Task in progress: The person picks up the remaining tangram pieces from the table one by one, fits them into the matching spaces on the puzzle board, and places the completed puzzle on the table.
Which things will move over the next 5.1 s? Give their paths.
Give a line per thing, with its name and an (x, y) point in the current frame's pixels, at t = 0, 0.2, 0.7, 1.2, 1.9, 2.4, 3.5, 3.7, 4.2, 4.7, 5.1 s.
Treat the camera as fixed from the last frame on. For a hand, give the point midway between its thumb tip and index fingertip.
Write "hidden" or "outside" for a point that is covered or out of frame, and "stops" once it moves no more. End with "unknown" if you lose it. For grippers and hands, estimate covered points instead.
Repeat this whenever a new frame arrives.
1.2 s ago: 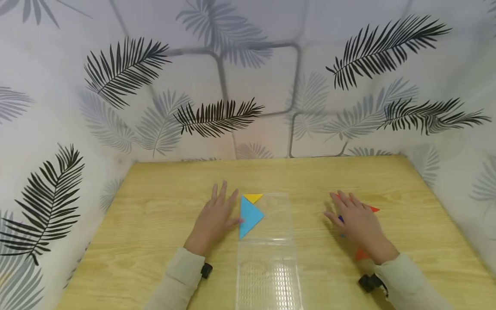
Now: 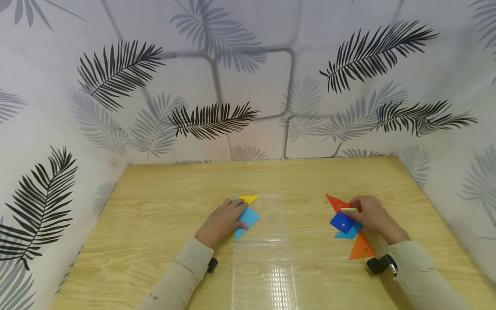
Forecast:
large red triangle: (339, 204) (337, 205) (332, 205) (328, 208) (333, 201) (328, 208) (337, 213) (335, 207) (302, 218) (278, 227) (272, 229)
small light green triangle: (350, 209) (347, 210) (340, 210) (335, 212) (332, 211) (339, 209) (343, 225) stops
dark blue square: (343, 223) (340, 225) (336, 227) (329, 231) (316, 235) stops
right hand: (340, 204) (335, 205) (331, 206) (326, 207) (330, 194) (323, 203) (328, 209) (325, 203) (305, 214) (285, 224) (278, 231)

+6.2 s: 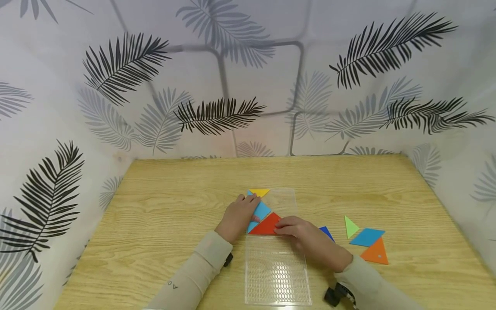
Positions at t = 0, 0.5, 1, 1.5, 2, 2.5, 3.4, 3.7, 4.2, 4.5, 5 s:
right hand: (280, 227) (279, 226) (279, 225) (282, 225) (281, 226) (276, 228) (273, 227) (274, 228) (290, 226) (323, 220) (355, 227)

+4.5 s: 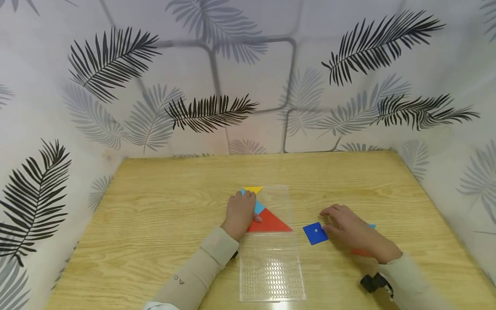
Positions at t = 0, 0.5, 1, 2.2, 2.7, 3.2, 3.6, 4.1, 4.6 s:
blue parallelogram: (372, 227) (356, 233) (344, 230) (313, 211) (291, 205) (282, 200) (278, 199) (276, 200) (279, 208)
right hand: (316, 217) (347, 223) (338, 221) (305, 202) (285, 195) (277, 195) (275, 194) (272, 194) (271, 197)

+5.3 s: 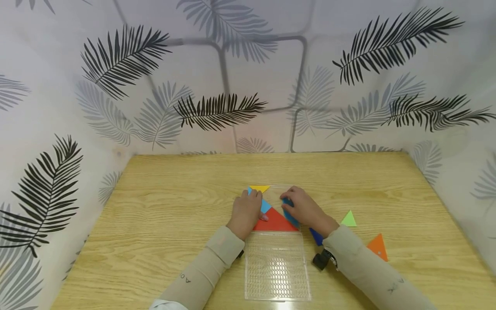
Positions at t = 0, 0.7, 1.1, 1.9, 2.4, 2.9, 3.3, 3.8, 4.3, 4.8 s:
dark blue square: (317, 238) (317, 238) (317, 238) (317, 238) (317, 238) (321, 234) (324, 236) (323, 242) (319, 235) (298, 203)

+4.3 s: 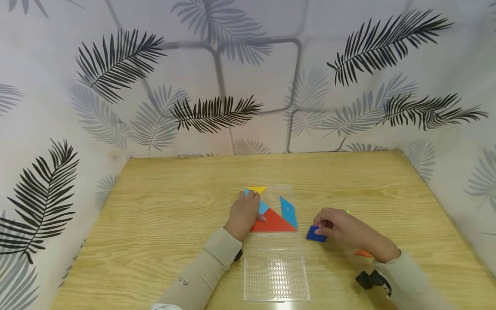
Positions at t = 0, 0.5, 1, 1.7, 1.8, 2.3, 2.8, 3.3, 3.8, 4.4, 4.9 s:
dark blue square: (317, 234) (296, 203) (276, 200) (269, 199) stops
right hand: (311, 224) (297, 202) (279, 198) (273, 198) (272, 199) (270, 198) (268, 199) (268, 198) (269, 198) (280, 198) (323, 209)

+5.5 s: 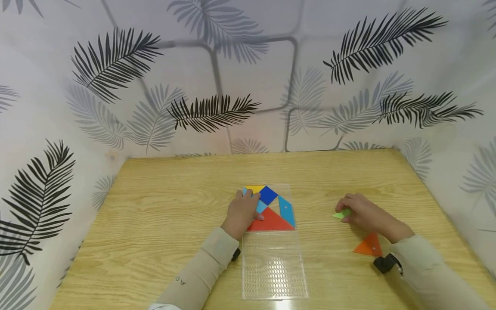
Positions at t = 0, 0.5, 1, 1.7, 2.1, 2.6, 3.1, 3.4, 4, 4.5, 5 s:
small light green triangle: (342, 214) (345, 212) (332, 198) (296, 210) (278, 207) (276, 207) stops
right hand: (333, 212) (335, 209) (323, 194) (291, 195) (278, 194) (274, 194) (274, 195) (274, 197) (274, 205) (277, 210) (280, 222)

